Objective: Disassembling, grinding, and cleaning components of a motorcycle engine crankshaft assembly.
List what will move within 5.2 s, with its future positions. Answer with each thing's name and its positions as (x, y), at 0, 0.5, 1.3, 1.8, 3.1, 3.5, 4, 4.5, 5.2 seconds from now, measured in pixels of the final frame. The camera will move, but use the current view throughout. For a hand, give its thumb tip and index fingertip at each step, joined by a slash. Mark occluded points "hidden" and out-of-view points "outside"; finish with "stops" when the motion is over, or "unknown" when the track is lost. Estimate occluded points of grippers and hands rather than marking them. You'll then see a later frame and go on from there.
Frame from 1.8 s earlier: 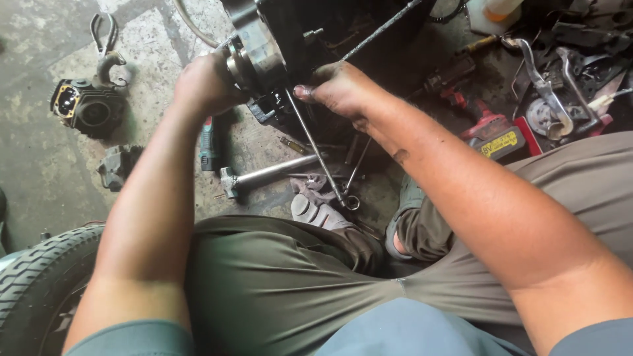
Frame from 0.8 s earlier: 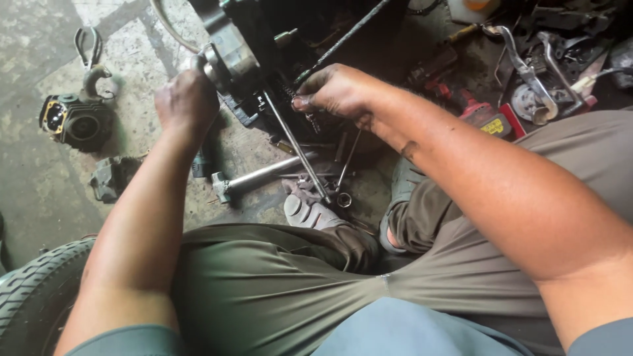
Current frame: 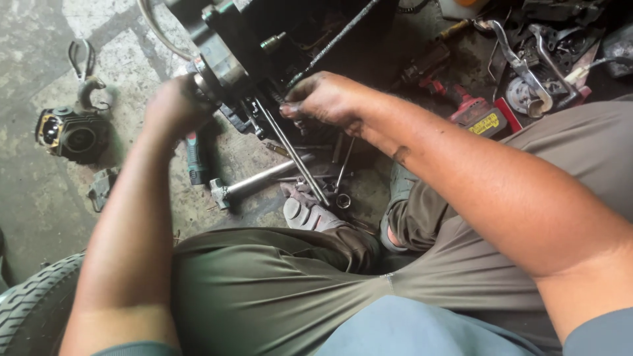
steel crankshaft with connecting rod: (203, 77) (193, 72) (198, 67) (199, 78) (206, 77) (214, 66) (218, 78) (250, 110) (250, 110)
timing chain: (287, 107) (286, 104) (286, 97) (284, 99) (281, 105) (284, 91) (287, 101) (279, 91) (275, 107)
crankcase half with long studs: (235, 54) (228, 51) (232, 45) (231, 54) (228, 56) (234, 48) (235, 54) (250, 54) (250, 54)
left hand: (202, 90)/(197, 84) (195, 84)/(186, 85) (205, 95)/(184, 58) (211, 81)/(196, 88) (203, 84)/(200, 87) (195, 77)/(185, 58) (210, 67)/(189, 62) (220, 93)/(203, 93) (269, 99)/(272, 101)
right hand: (280, 109)/(284, 107) (282, 107)/(284, 107) (283, 101)/(283, 104) (282, 104)/(284, 105) (285, 119)/(287, 116) (288, 102)/(289, 106) (295, 120)/(297, 113) (280, 104)/(280, 97) (275, 121)/(276, 111)

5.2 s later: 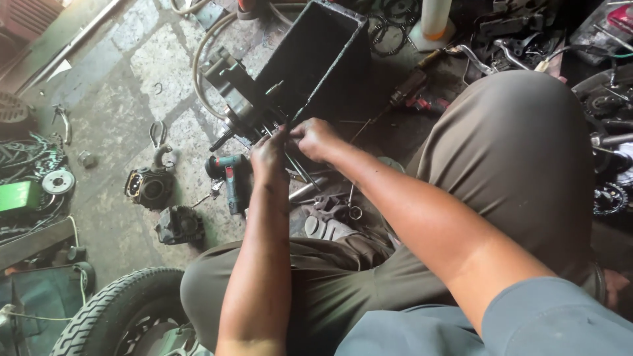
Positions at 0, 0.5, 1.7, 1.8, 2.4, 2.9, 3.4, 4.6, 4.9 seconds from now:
steel crankshaft with connecting rod: (230, 129) (230, 129) (236, 108) (239, 108) (237, 102) (247, 91) stops
timing chain: (287, 133) (288, 134) (277, 135) (283, 128) (289, 116) (292, 111) (294, 119) stops
crankcase half with long studs: (242, 97) (242, 97) (244, 85) (247, 83) (247, 79) (259, 72) (251, 74) (259, 74) (258, 76)
left hand: (282, 128)/(285, 130) (280, 131)/(284, 131) (249, 145)/(248, 135) (248, 139)/(244, 134) (245, 128)/(241, 126) (263, 130)/(237, 113) (254, 134)/(253, 131) (260, 128)/(237, 105) (259, 134)/(257, 127)
right hand: (286, 143)/(288, 137) (286, 145)/(288, 138) (281, 147)/(283, 146) (286, 140)/(288, 139) (297, 125)/(295, 129) (296, 121)/(294, 124) (301, 129)/(304, 125) stops

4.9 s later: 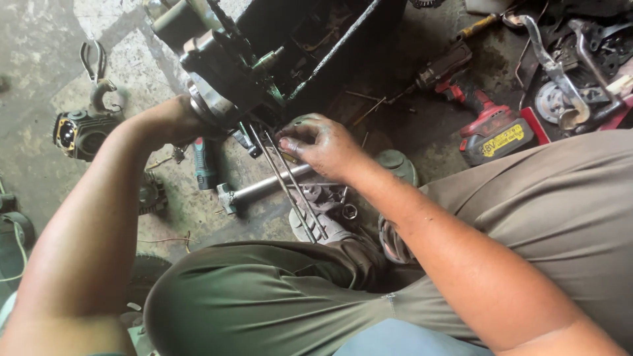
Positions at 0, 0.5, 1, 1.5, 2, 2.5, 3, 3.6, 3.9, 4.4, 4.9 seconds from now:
steel crankshaft with connecting rod: (202, 107) (200, 107) (204, 104) (198, 96) (204, 97) (209, 87) (213, 78) (205, 93) (219, 102) (224, 93) (245, 78)
timing chain: (275, 132) (286, 138) (285, 136) (295, 139) (317, 156) (356, 180) (442, 66) outside hidden hidden hidden
crankcase half with long studs: (223, 65) (222, 68) (228, 69) (228, 66) (235, 68) (242, 60) (247, 40) (240, 62) (245, 51) (247, 55) (254, 63)
left hand: (222, 135)/(219, 121) (219, 126)/(192, 101) (228, 132)/(193, 97) (216, 124)/(196, 110) (208, 98)/(189, 93) (200, 102)/(196, 90) (203, 101)/(196, 92) (227, 141)/(203, 107) (244, 139)/(198, 76) (233, 138)/(195, 60) (244, 73)/(226, 51)
right hand: (282, 144)/(285, 137) (301, 156)/(304, 121) (293, 154)/(291, 147) (315, 162)/(313, 165) (344, 184)/(346, 189) (362, 175)/(362, 166) (480, 62)/(469, 38) outside (385, 93)/(382, 65) (314, 174)/(289, 137) (316, 170)/(292, 143)

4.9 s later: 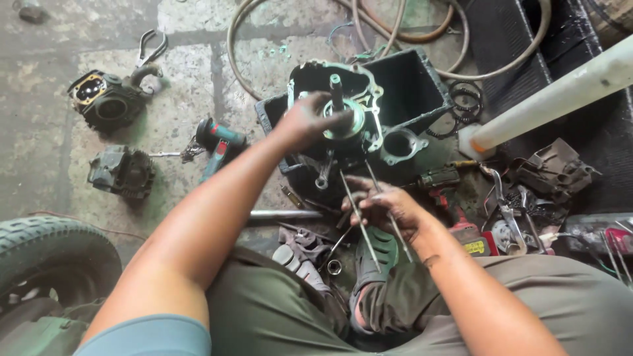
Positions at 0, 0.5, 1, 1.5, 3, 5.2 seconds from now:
steel crankshaft with connecting rod: (341, 119) (345, 119) (360, 55) (282, 72) (326, 202) hidden
crankcase half with long studs: (341, 114) (336, 121) (333, 147) (338, 121) (314, 117) (314, 117)
left hand: (349, 115)/(333, 97) (356, 107)/(337, 107) (360, 29)/(347, 39) (238, 34)/(268, 42) (312, 132)/(345, 160) unknown
right hand: (365, 202)/(344, 178) (355, 197)/(354, 202) (358, 208)/(359, 210) (368, 190)/(380, 182) (356, 170)/(378, 147) (389, 259)/(365, 181)

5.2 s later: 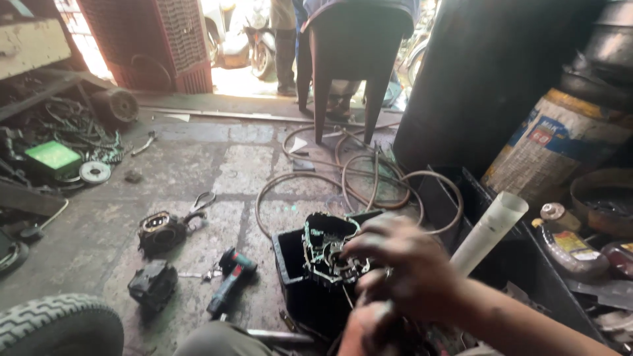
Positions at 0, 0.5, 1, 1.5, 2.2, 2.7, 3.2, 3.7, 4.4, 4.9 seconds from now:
steel crankshaft with connecting rod: (381, 311) (257, 224) (221, 242) (209, 247) (230, 234) stops
crankcase half with long studs: (331, 249) (331, 249) (331, 249) (331, 249) (341, 252) (369, 238) (372, 251) (437, 245) (453, 238) (466, 243)
black rectangular plastic tub: (331, 262) (331, 262) (331, 262) (331, 262) (331, 262) (331, 262) (339, 274) (404, 262) (407, 248) (406, 249)
right hand: (359, 289)/(353, 249) (537, 326)/(513, 319) unknown

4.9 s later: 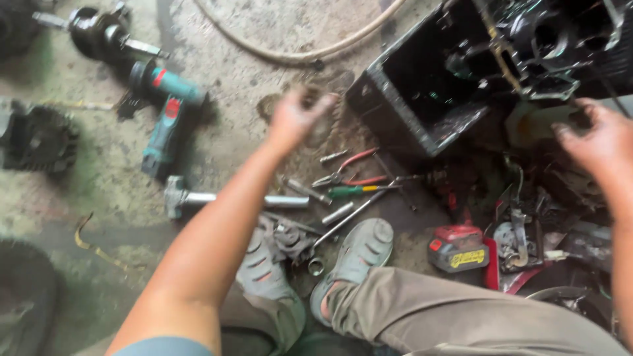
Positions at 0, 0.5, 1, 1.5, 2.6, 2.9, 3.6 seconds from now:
crankcase half with long studs: (539, 35) (542, 23) (547, 6) stops
dirty grey rag: (292, 240) (293, 227) (312, 278) outside hidden outside outside
left hand: (332, 101)/(320, 95) (313, 237)/(309, 224) (334, 308)/(299, 273) outside unknown

